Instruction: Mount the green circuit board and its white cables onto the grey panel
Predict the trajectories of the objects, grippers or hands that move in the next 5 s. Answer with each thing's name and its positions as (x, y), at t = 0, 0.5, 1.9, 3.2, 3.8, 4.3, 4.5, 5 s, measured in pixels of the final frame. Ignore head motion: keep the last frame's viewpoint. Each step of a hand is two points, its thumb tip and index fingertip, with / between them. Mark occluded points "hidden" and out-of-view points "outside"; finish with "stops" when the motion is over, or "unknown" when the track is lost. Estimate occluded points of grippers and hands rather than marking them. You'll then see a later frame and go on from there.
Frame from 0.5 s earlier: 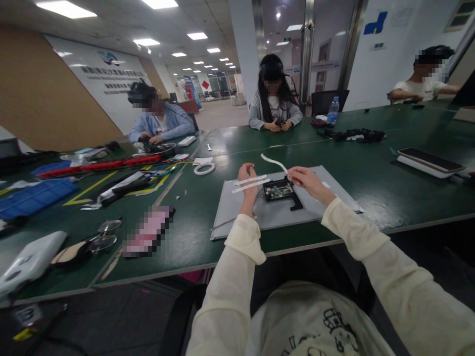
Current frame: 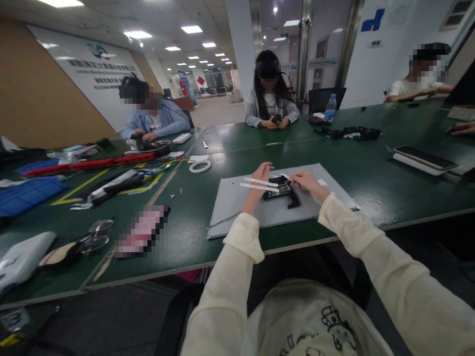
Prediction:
white strip: (261, 182) (267, 187) (271, 188) (271, 179) (293, 189) (294, 195) stops
white strip: (260, 188) (263, 191) (266, 190) (263, 189) (271, 203) (276, 208) (279, 208) (274, 209)
left hand: (268, 167)/(272, 165) (274, 175)/(278, 172) (275, 182)/(280, 180) (271, 167)/(270, 160) (286, 188)/(284, 195) (286, 197)/(282, 201) stops
right hand: (289, 178)/(289, 182) (292, 181)/(292, 187) (290, 185)/(296, 186) (285, 176)/(283, 185) (301, 185)/(306, 195) (303, 193)/(307, 198) stops

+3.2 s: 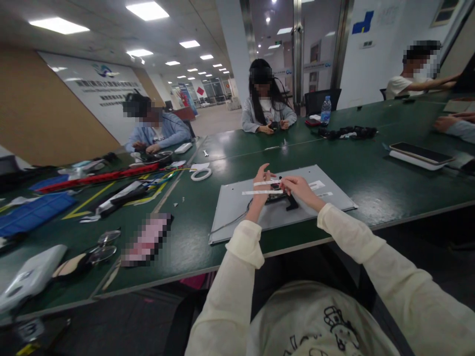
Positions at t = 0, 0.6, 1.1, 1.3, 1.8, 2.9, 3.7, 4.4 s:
white strip: (268, 182) (290, 190) (292, 196) (293, 196) (292, 197) (291, 198) (297, 198) (297, 198)
white strip: (262, 192) (270, 205) (276, 210) (278, 210) (273, 212) (272, 213) (257, 214) (255, 213)
left hand: (268, 170)/(267, 163) (284, 191)/(282, 197) (284, 199)/(282, 203) (284, 199)/(282, 203) (281, 198)/(279, 203) (278, 202)/(275, 205) (272, 199)/(271, 204) (270, 196)/(270, 203)
right hand: (282, 179)/(281, 187) (299, 186)/(304, 196) (301, 194)/(306, 198) (302, 193)/(306, 198) (303, 193)/(306, 198) (305, 194)/(307, 193) (279, 217)/(271, 217) (280, 221)/(269, 213)

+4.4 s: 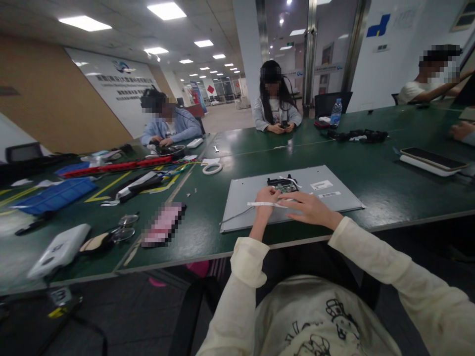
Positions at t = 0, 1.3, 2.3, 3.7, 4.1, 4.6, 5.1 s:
grey panel: (286, 198) (286, 198) (286, 198) (288, 194) (318, 179) (343, 175) (347, 174)
green circuit board in black frame: (284, 187) (284, 187) (284, 187) (284, 187) (305, 172) (331, 168) (336, 166)
white strip: (293, 181) (293, 181) (293, 181) (293, 179) (308, 164) hidden hidden
white strip: (305, 194) (305, 194) (305, 194) (302, 193) (315, 180) (338, 178) (338, 177)
white strip: (265, 204) (256, 192) (257, 191) (258, 194) (277, 168) (305, 160) (315, 158)
left hand: (279, 191)/(278, 197) (255, 203)/(261, 198) (259, 205)/(261, 193) (243, 183)/(245, 182) (247, 183)/(248, 184) (253, 187)/(255, 188) (255, 188)/(257, 190)
right hand: (289, 213)/(279, 205) (264, 195)/(262, 195) (263, 209)/(260, 205) (268, 219)/(261, 203) (277, 181)/(280, 173) (301, 172)/(304, 163) (312, 174)/(317, 163)

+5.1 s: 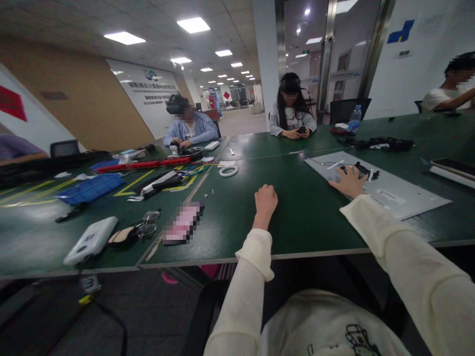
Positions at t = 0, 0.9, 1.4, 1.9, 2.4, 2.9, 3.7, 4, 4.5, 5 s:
grey panel: (371, 182) (390, 181) stops
green circuit board in black frame: (358, 173) (370, 171) (370, 171) (369, 169) (367, 167) (375, 155) (305, 183) (304, 190) stops
white strip: hidden hidden (380, 166) (381, 163) (381, 161) (356, 165) (309, 173) (308, 179) (308, 181) (306, 183)
white strip: (335, 164) (349, 163) (349, 163) (350, 162) (351, 161) (355, 143) (277, 193) (277, 200) (274, 189) (274, 189)
left hand: (273, 191)/(275, 193) (271, 192)/(273, 193) (271, 192)/(274, 192) (272, 192)/(275, 191) (274, 193)/(276, 191) (274, 193)/(276, 190) (269, 180)/(265, 173) (276, 184)/(274, 181) (297, 201)/(298, 189) (297, 200)/(298, 191)
right hand: (331, 180)/(337, 170) (394, 161)/(391, 158) unknown

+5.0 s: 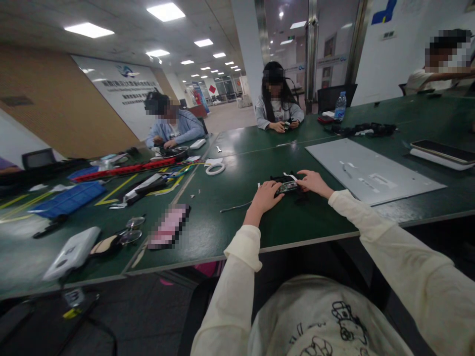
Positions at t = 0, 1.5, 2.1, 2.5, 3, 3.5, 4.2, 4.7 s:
white strip: (346, 170) (335, 151) (345, 155) (256, 180) (252, 199) (250, 196) stops
right hand: (295, 183)/(296, 175) (335, 157)/(331, 152) (345, 154)/(340, 152) (269, 182)/(263, 182) (264, 207)/(257, 201) stops

